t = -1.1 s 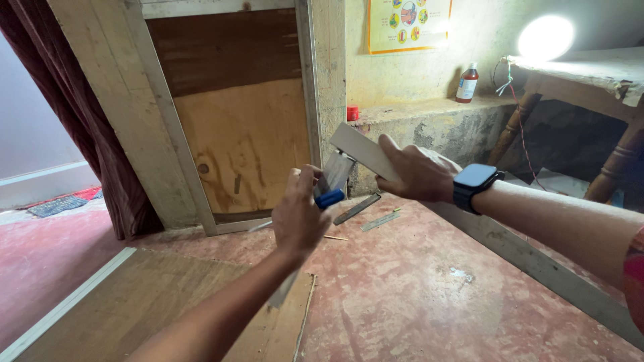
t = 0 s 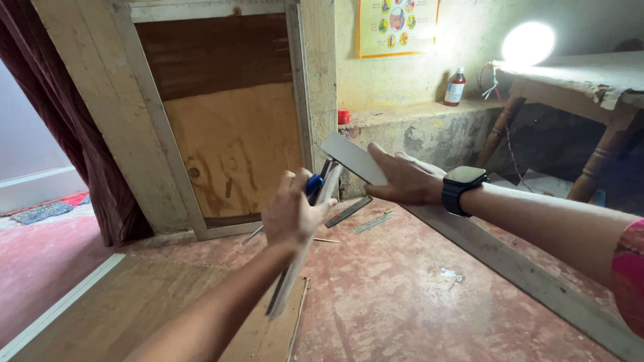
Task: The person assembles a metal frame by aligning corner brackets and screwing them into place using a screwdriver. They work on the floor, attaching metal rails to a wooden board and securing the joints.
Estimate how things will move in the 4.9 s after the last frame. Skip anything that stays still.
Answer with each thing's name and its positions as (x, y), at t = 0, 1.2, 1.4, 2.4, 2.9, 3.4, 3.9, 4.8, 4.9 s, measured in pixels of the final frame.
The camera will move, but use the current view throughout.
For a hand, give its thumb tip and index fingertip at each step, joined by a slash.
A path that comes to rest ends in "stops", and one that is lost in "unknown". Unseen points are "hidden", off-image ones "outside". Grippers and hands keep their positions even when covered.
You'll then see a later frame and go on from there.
blue-handled screwdriver: (311, 186) (314, 199) (300, 222) (308, 214) (302, 277) (253, 311) (216, 327) outside outside
long aluminium rail: (473, 241) (478, 237) (457, 220) (456, 234) (421, 274) (379, 322) (347, 325) (311, 272) (317, 261)
shorter aluminium rail: (304, 239) (299, 264) (286, 280) (287, 286) (265, 261) (247, 282) (227, 308) (246, 246) (248, 240)
left hand: (337, 204)/(309, 189) (345, 215)/(320, 209) (313, 210)/(318, 231) (333, 223)/(324, 239) (308, 280)/(309, 266) (260, 301)/(268, 287) (227, 319)/(235, 299) outside/(160, 339) outside/(167, 331)
right hand: (369, 189)/(378, 162) (376, 203)/(384, 178) (381, 210)/(385, 182) (385, 227)/(387, 185) (369, 290)/(358, 265) (300, 330)/(286, 291) (288, 336)/(270, 296) (281, 278)/(253, 248) (293, 269)/(264, 239)

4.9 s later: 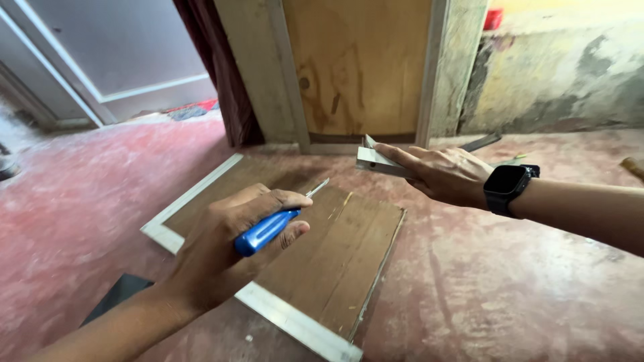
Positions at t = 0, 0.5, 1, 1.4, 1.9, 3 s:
blue-handled screwdriver: (272, 227) (338, 210) (358, 231) (350, 232) (358, 223) (365, 217)
long aluminium rail: (443, 179) (547, 233) (538, 241) (541, 242) (531, 252) (528, 257)
shorter aluminium rail: (368, 143) (392, 167) hidden hidden hidden hidden
left hand: (301, 231)/(302, 205) (366, 219)/(368, 193) (385, 237)/(380, 219) (378, 238)/(377, 210) (388, 234)/(385, 209) (389, 225)/(386, 215)
right hand: (412, 183)/(385, 145) (419, 185)/(406, 147) (406, 201)/(398, 166) (413, 200)/(405, 170) (399, 208)/(387, 172) (396, 213)/(386, 181)

